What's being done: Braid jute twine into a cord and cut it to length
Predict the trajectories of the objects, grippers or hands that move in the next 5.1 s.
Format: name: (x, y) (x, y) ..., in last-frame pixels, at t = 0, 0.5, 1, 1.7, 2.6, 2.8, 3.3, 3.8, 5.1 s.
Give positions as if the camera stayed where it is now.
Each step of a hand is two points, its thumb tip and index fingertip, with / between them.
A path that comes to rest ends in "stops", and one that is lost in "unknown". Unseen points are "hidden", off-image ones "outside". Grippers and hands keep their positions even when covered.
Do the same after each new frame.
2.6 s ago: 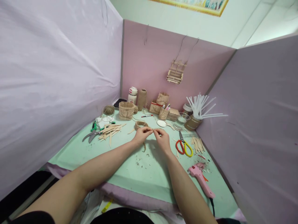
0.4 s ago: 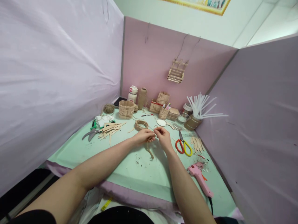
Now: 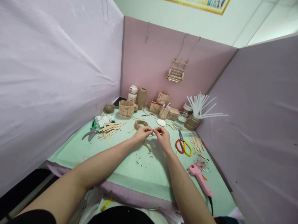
right hand: (155, 130)/(154, 130) (157, 130)/(156, 132) (156, 129)/(155, 130) (161, 127)/(162, 130) (155, 129)/(155, 130) stops

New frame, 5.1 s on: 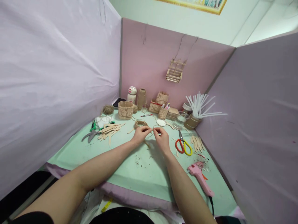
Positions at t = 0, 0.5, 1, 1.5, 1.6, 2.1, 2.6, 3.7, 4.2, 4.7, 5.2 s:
left hand: (152, 129)/(152, 130) (152, 130)/(152, 131) (152, 131)/(153, 132) (152, 130)/(151, 131) (153, 130)/(152, 131) (154, 134)/(153, 137) (154, 134)/(156, 135) (155, 133)/(156, 133) (152, 130)/(153, 130) stops

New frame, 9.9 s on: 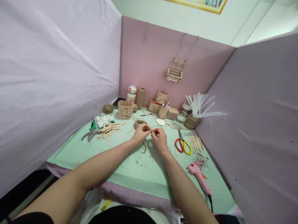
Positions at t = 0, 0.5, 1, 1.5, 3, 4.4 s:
left hand: (152, 131)/(150, 129) (152, 130)/(148, 129) (154, 132)/(152, 135) (154, 132)/(154, 133) (153, 129)/(153, 131) (152, 130)/(152, 133)
right hand: (153, 132)/(153, 133) (153, 131)/(153, 132) (155, 130)/(155, 132) (158, 128)/(158, 130) (157, 127)/(156, 130) (154, 128)/(153, 131)

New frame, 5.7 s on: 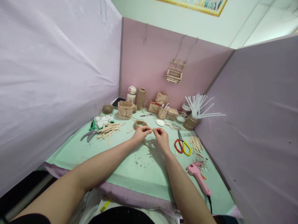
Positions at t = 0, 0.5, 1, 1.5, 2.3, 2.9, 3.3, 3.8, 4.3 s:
left hand: (153, 130)/(152, 131) (152, 130)/(152, 131) (150, 131)/(149, 132) (154, 131)/(152, 133) (154, 134)/(154, 135) (153, 130)/(153, 132) (154, 131)/(154, 133) (155, 133)/(156, 134) (156, 134)/(157, 136)

